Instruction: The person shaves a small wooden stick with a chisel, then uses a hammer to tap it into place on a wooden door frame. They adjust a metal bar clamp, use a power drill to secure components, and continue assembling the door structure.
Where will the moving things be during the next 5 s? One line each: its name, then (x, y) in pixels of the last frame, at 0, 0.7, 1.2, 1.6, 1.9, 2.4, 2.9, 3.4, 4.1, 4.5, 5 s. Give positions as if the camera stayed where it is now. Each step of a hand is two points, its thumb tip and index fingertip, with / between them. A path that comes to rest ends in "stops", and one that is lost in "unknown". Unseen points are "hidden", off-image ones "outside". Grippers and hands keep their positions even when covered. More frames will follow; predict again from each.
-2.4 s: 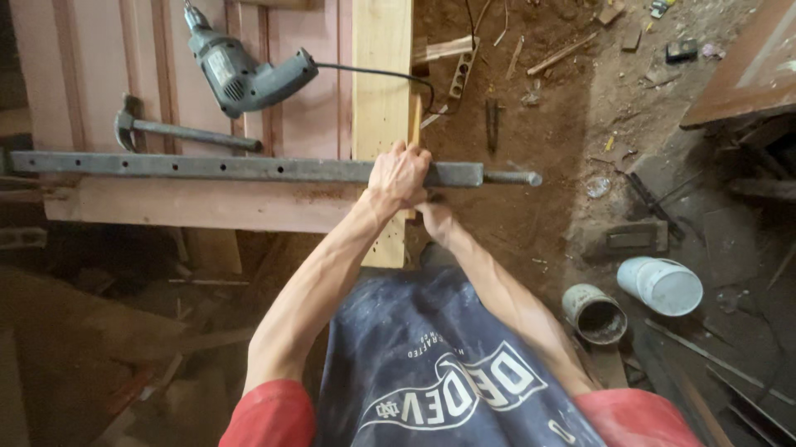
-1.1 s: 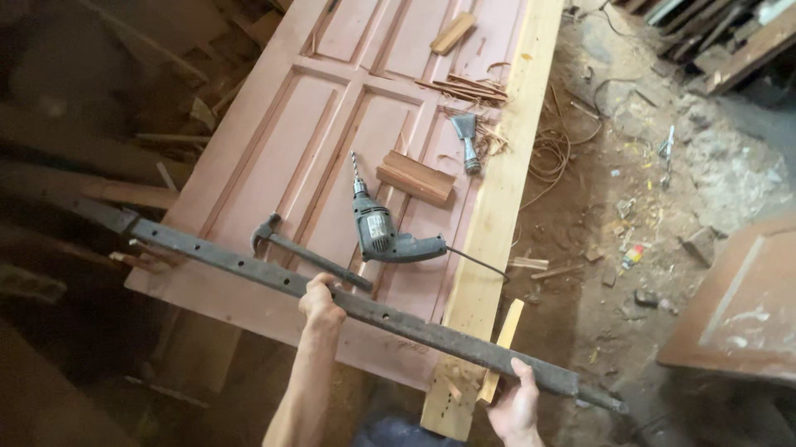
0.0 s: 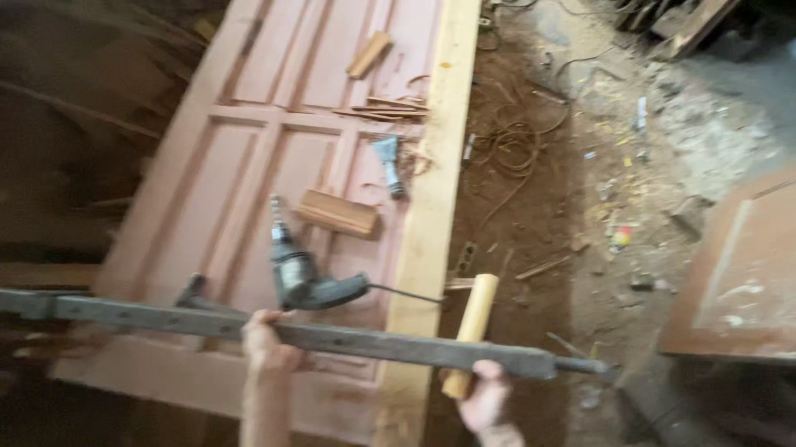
dark steel bar clamp: (236, 328) (216, 315) (230, 313) (362, 290) (452, 294) (484, 206) (487, 122) (468, 32) outside (362, 43) (367, 20)
small yellow wooden block: (470, 335) (468, 337) (500, 338) (616, 309) (667, 313) (667, 234) (670, 122) (612, 4) outside outside outside
left hand: (275, 316)/(278, 318) (253, 300)/(253, 303) (269, 297)/(268, 298) (391, 276)/(385, 278) (474, 283)/(466, 290) (503, 201)/(499, 210) (516, 116)/(512, 123) (467, 51)/(464, 57) (373, 21)/(375, 25) (358, 38)/(359, 41) (354, 16)/(360, 20)
right hand: (487, 372)/(470, 353) (481, 359)/(463, 346) (523, 365)/(508, 344) (645, 337)/(612, 317) (698, 332)/(665, 319) (696, 252)/(674, 243) (698, 123)/(668, 124) (633, 3)/(608, 12) outside outside outside

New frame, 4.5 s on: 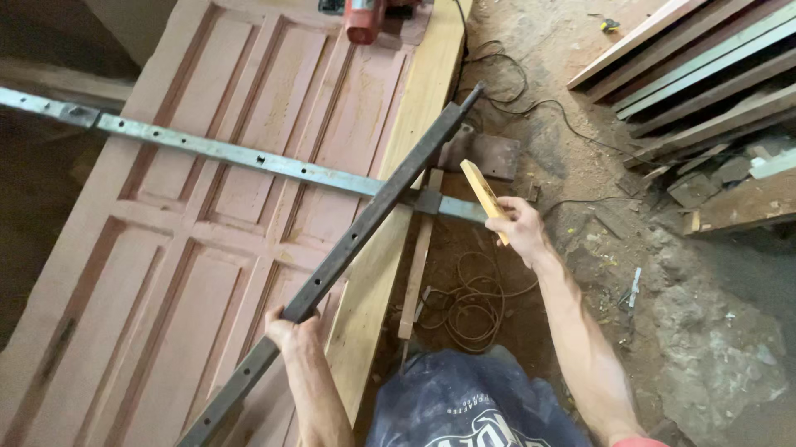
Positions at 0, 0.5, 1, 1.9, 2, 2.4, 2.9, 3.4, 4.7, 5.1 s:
dark steel bar clamp: (276, 340) (277, 331) (310, 316) stops
small yellow wooden block: (485, 199) (531, 188) (593, 170) (517, 63) (495, 51) (416, 73) (431, 65) (429, 68) (521, 72) (511, 83)
red and grey circular saw: (371, 15) (371, 15) (371, 15) (371, 15) (371, 15) (371, 15) (374, 18) outside (519, 80) (507, 99)
left hand: (279, 305)/(283, 304) (263, 309)/(276, 305) (592, 187)/(568, 186) (535, 50)/(522, 58) (510, 38)/(499, 46) (426, 57)/(420, 67) (438, 48)/(426, 65) (437, 50)/(429, 65) (528, 67)/(526, 79) (519, 80)/(515, 89)
right hand: (489, 221)/(498, 199) (535, 214)/(539, 194) (623, 203)/(614, 168) (571, 23)/(560, 14) (548, 3)/outside outside outside outside (530, 65)/(519, 62) (523, 85)/(511, 81)

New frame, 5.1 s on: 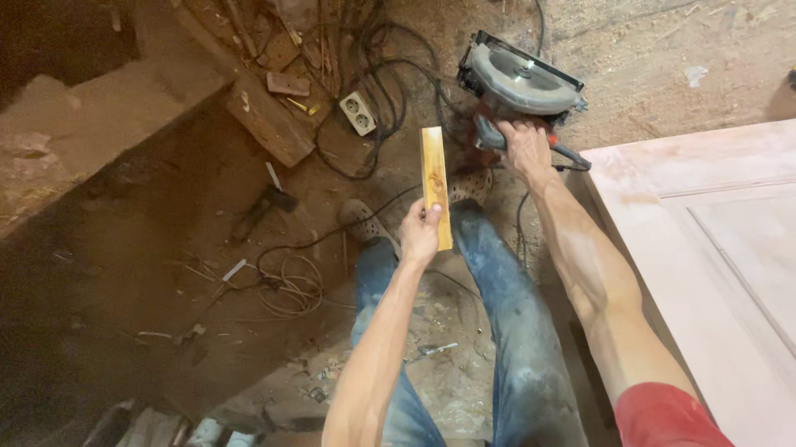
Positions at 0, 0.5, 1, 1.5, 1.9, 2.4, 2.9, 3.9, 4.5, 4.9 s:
small yellow wooden block: (435, 187) (462, 174) (393, 324) outside outside outside outside outside outside outside
red and grey circular saw: (520, 97) (435, 210) stops
left hand: (437, 209)/(431, 202) (466, 195)/(455, 180) (355, 399)/(354, 375) outside outside outside outside outside outside outside
right hand: (503, 157)/(499, 128) (470, 164)/(482, 145) (375, 364)/(378, 328) outside outside outside outside outside outside outside

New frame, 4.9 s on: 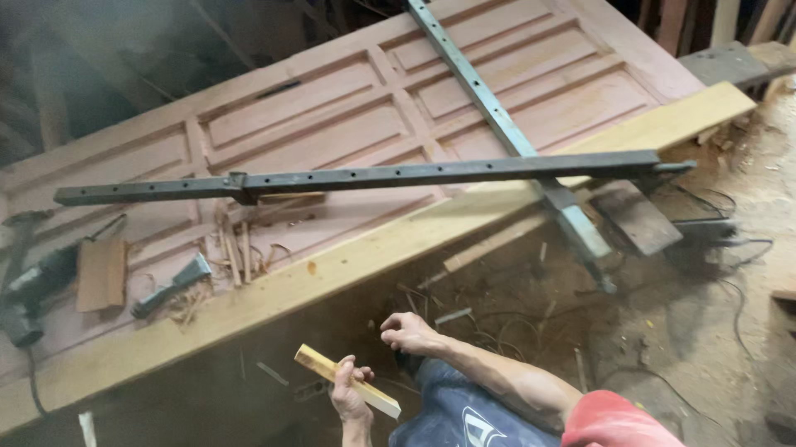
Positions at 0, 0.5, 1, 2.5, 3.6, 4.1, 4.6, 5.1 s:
dark steel bar clamp: (361, 178) (361, 178) (361, 178) (361, 178) (302, 178) (359, 132) stops
small yellow wooden block: (347, 381) (302, 303) (296, 266) (305, 255) (308, 251) (298, 258) (239, 256) (68, 333)
left hand: (347, 366)/(352, 360) (298, 285)/(304, 281) (299, 248)/(302, 243) (300, 239)/(273, 242) (296, 169)/(301, 181) (277, 237)/(280, 239) (245, 246)/(256, 249) (55, 324)/(85, 322)
right hand: (385, 337)/(383, 332) (314, 282)/(314, 279) (320, 260)/(326, 258) (338, 213)/(338, 208) (333, 188)/(348, 170) (315, 202)/(315, 187) (258, 265)/(254, 246) (35, 265)/(35, 247)

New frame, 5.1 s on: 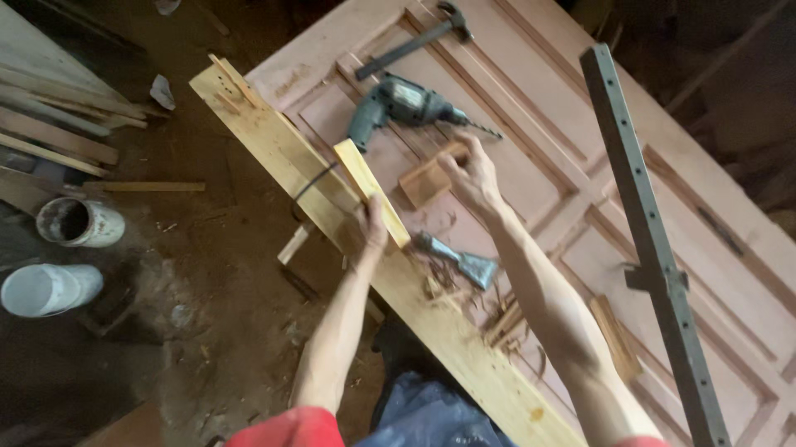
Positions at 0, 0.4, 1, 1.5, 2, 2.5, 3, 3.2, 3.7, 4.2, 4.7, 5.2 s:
small yellow wooden block: (371, 194) (381, 220) (387, 201) (414, 260) outside outside outside outside outside outside outside outside
claw hammer: (417, 43) (398, 71) (520, 72) outside outside outside outside outside outside outside outside outside
left hand: (379, 193)/(385, 201) (383, 213)/(381, 232) (391, 201)/(387, 211) (451, 282)/(448, 264) outside outside outside outside outside outside outside outside
right hand: (442, 157)/(459, 134) (355, 77)/(372, 74) (489, 133)/(504, 94) outside outside outside outside outside outside outside outside outside

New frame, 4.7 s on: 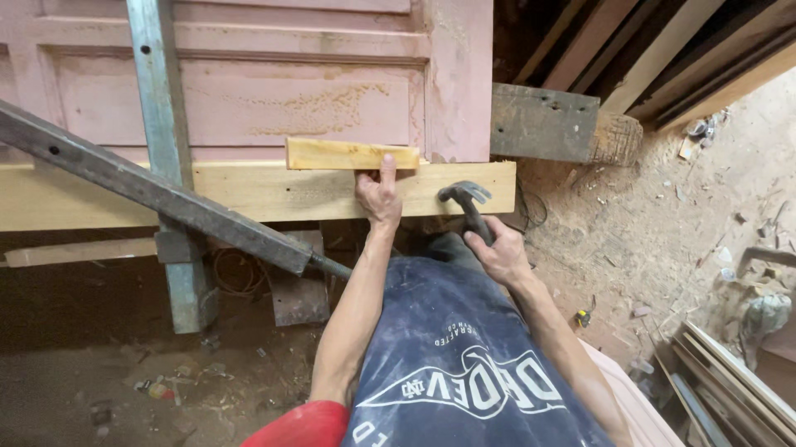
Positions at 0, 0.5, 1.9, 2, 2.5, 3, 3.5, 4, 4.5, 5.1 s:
dark steel bar clamp: (50, 143) (50, 143) (50, 143) (50, 143) (50, 143) (50, 143) (50, 143) (50, 143) (50, 143) outside
small yellow wooden block: (352, 155) (365, 146) (364, 126) (372, 133) (463, 263) (467, 297) (474, 294) (478, 334) (127, 265) outside
claw hammer: (478, 223) (475, 217) (459, 164) (458, 179) (492, 264) (483, 308) (480, 280) (498, 353) (317, 212) (200, 116)
left hand: (389, 153)/(382, 154) (393, 157)/(386, 150) (382, 134)/(387, 137) (386, 146)/(389, 140) (418, 237)/(412, 232) (447, 325)/(449, 321) (453, 336)/(441, 351) (447, 348)/(431, 346) (121, 277)/(131, 256) outside
right hand: (470, 231)/(476, 218) (467, 224)/(472, 210) (443, 157)/(452, 147) (443, 176)/(454, 173) (477, 282)/(485, 268) (468, 300)/(468, 299) (475, 286)/(482, 284) (485, 354)/(494, 331) (304, 236)/(313, 208) (192, 220)/(204, 177)

